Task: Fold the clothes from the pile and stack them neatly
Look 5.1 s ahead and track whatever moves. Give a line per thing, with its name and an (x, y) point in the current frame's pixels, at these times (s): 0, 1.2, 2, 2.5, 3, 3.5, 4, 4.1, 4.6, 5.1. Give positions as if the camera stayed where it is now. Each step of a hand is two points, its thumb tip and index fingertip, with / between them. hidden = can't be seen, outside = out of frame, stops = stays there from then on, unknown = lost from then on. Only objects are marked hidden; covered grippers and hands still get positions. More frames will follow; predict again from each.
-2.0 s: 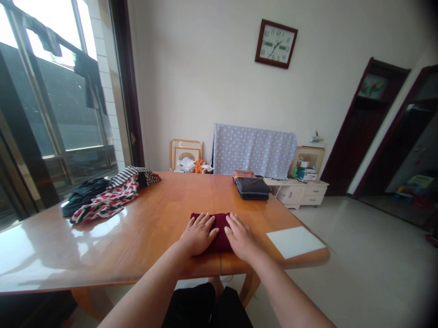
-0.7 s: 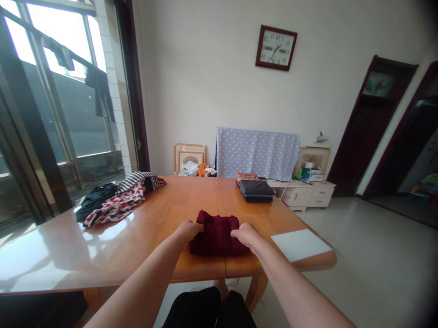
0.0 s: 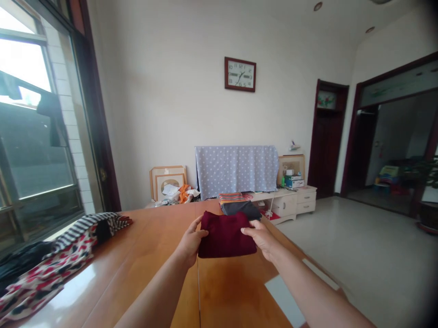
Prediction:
folded burgundy garment: (226, 234) (241, 202) (240, 200) (236, 201) stops
left hand: (211, 232)/(204, 217) (231, 204)/(221, 199) (228, 198)/(227, 197) unknown
right hand: (242, 230)/(243, 226) (251, 201)/(253, 200) (247, 195)/(246, 195) (240, 203)/(240, 200) (238, 202)/(235, 198) (233, 203)/(232, 202) stops

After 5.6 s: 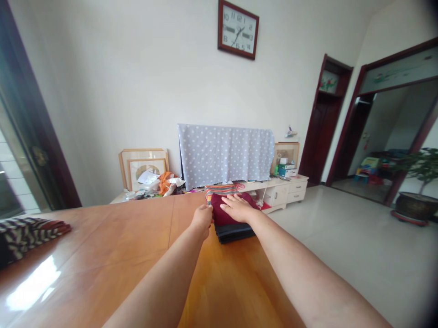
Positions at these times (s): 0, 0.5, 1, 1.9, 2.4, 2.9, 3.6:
left hand: (215, 206)/(213, 211) (218, 203)/(217, 208) (220, 206)/(217, 208) (211, 211)/(215, 210) (224, 223)/(219, 213) unknown
right hand: (221, 205)/(222, 198) (221, 206)/(222, 198) (222, 205)/(222, 198) (254, 184)/(249, 188) (260, 207)/(259, 212) (266, 212)/(263, 216) (215, 302)/(213, 302)

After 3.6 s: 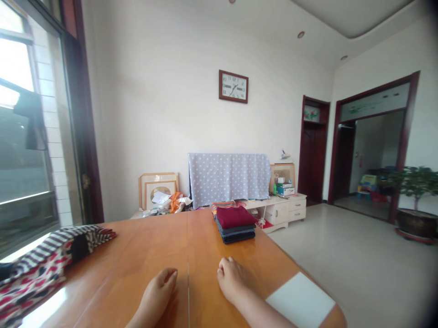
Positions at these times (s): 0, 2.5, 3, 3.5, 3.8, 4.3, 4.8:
dark grey T-shirt: (5, 272) outside outside outside outside outside (138, 327)
left hand: (179, 273)/(179, 276) outside (95, 282)/(108, 267) (96, 301)/(97, 291) (107, 314)/(112, 310) (94, 307)/(104, 296) (109, 305)/(115, 302)

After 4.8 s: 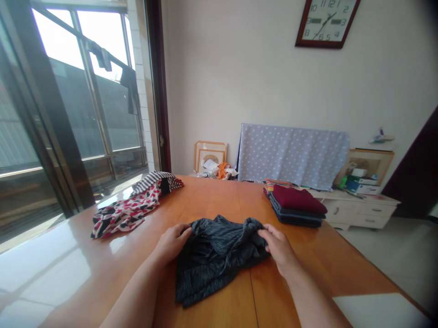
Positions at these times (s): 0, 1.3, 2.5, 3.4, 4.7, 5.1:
dark grey T-shirt: (218, 255) (221, 254) (228, 266) (234, 317) (215, 214) (208, 231)
left hand: (192, 230)/(193, 229) (203, 229)/(203, 227) (205, 250)/(196, 243) (192, 230)/(198, 229) (184, 228)/(183, 230) (152, 250)/(151, 252)
right hand: (261, 231)/(257, 232) (268, 237)/(263, 234) (275, 247)/(273, 234) (297, 268)/(281, 255) (241, 239)/(240, 240) (257, 269)/(258, 276)

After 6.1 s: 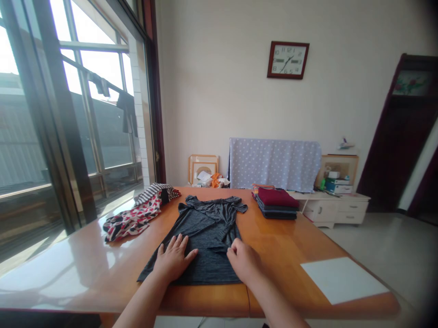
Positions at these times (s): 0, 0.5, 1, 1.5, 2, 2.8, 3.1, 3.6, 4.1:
dark grey T-shirt: (205, 239) (214, 238) (213, 239) (218, 241) (213, 242) (217, 241) (217, 249) (215, 254) (208, 251)
right hand: (233, 249)/(235, 254) (276, 245)/(278, 254) (279, 247)/(279, 249) (301, 252)/(302, 250) (249, 267)/(246, 263) (257, 273)/(257, 277) (262, 292)/(262, 297) (249, 274)/(252, 276) (231, 254)/(230, 253)

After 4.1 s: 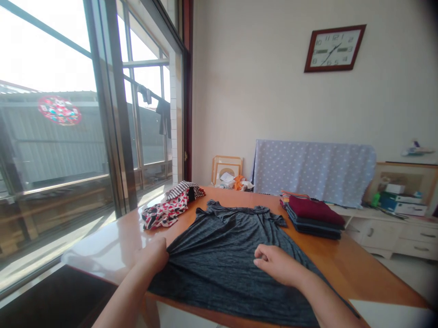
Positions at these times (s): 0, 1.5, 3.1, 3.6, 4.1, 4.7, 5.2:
dark grey T-shirt: (233, 255) (227, 229) hidden hidden (232, 231) (229, 230) (227, 230)
left hand: (165, 252)/(165, 250) (203, 207)/(204, 207) (210, 212)/(209, 212) stops
right hand: (258, 264)/(258, 263) (216, 202)/(218, 201) unknown

